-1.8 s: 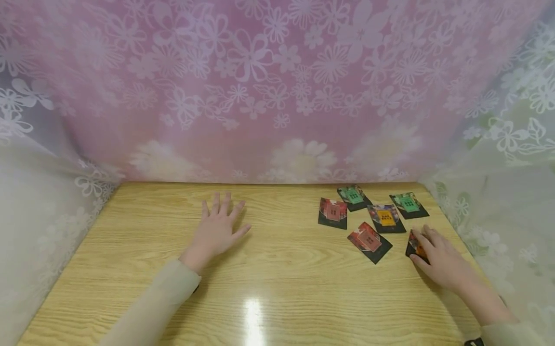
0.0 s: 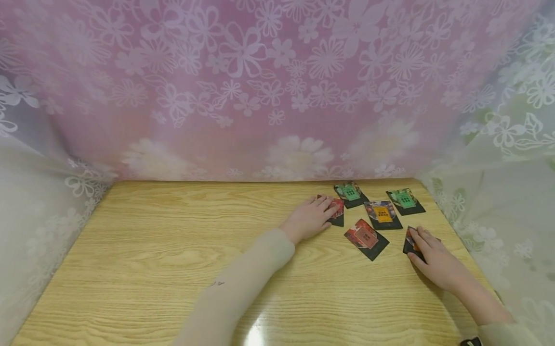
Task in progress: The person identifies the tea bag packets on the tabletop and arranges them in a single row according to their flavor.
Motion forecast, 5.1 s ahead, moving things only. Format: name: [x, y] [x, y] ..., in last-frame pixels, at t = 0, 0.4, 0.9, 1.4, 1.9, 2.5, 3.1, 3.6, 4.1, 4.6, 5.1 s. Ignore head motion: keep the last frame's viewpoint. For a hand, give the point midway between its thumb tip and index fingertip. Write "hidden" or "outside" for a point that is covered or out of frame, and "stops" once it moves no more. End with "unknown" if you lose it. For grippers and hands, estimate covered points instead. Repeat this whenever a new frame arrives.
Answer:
red tea bag packet: [331, 210] [328, 212] [313, 214] [286, 215] [253, 215] [219, 218] [194, 216] [186, 215] stops
left hand: [341, 215] [336, 218] [320, 219] [294, 221] [261, 222] [227, 224] [202, 221] [192, 219] [191, 218] [220, 214] [263, 212]

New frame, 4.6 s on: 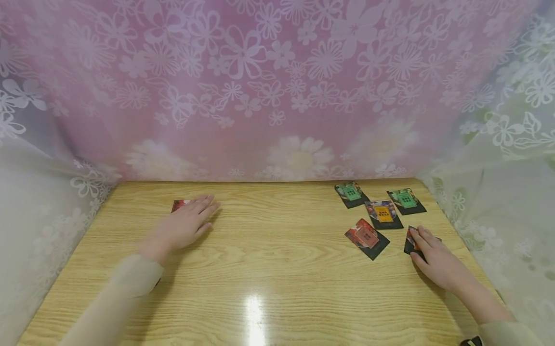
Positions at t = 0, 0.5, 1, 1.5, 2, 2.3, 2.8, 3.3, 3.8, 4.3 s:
red tea bag packet: [367, 238] [367, 238] [367, 238] [367, 238] [370, 239] [371, 241] [362, 239] [346, 237] [317, 232] [288, 225]
left hand: [222, 214] [264, 212] [307, 219] [346, 231] [375, 238] [379, 241] [371, 243] [354, 243] [324, 238] [294, 228]

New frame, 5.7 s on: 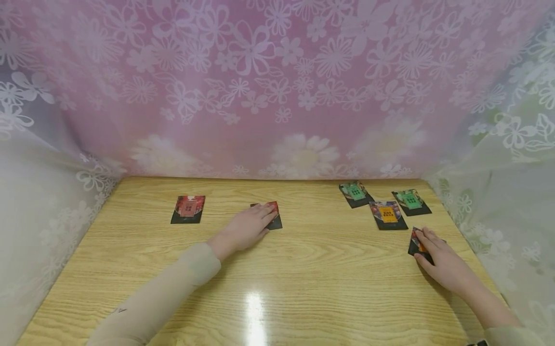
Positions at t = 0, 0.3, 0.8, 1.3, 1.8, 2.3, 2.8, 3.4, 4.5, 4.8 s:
red tea bag packet: [267, 215] [257, 215] [242, 213] [232, 210] stops
orange tea bag packet: [423, 244] [423, 244] [423, 244] [423, 244] [423, 244] [422, 246] [410, 251] [374, 251] [311, 228] [299, 221]
left hand: [280, 221] [270, 220] [253, 218] [245, 213] stops

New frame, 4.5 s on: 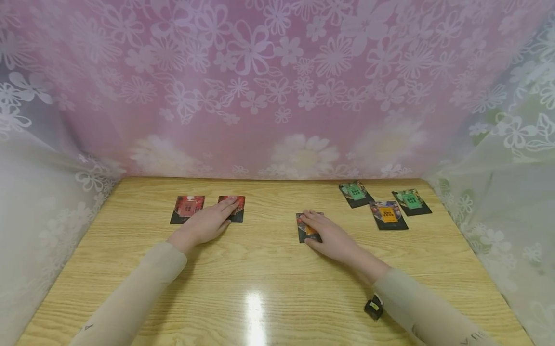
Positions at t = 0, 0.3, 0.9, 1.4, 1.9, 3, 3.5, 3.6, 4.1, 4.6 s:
orange tea bag packet: [311, 228] [298, 221] [276, 212] [269, 209] stops
right hand: [308, 227] [296, 221] [274, 210] [267, 207] [270, 209] [313, 198] [354, 199] [362, 200] [388, 211] [386, 216]

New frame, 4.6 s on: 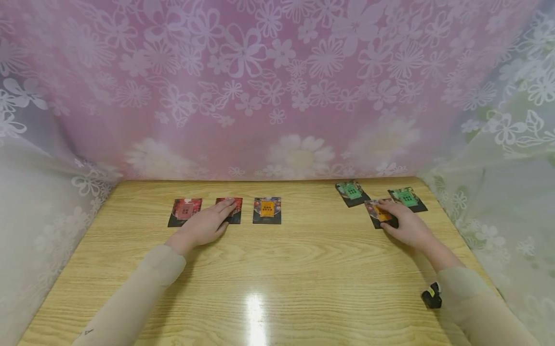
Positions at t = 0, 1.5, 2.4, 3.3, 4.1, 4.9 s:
orange tea bag packet: [382, 214] [346, 220] [315, 214] [308, 210] stops
right hand: [382, 215] [346, 220] [315, 214] [307, 210] [304, 211] [328, 202]

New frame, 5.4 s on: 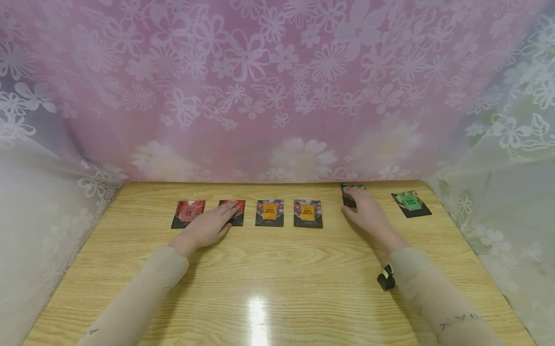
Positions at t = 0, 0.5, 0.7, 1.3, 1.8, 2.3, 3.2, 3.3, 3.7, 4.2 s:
green tea bag packet: [355, 195] [355, 195] [355, 195] [354, 197] [350, 206] [348, 213] stops
right hand: [348, 198] [354, 197] [354, 198] [355, 200] [352, 208] [349, 216] [347, 218] [347, 218] [351, 216] [374, 212]

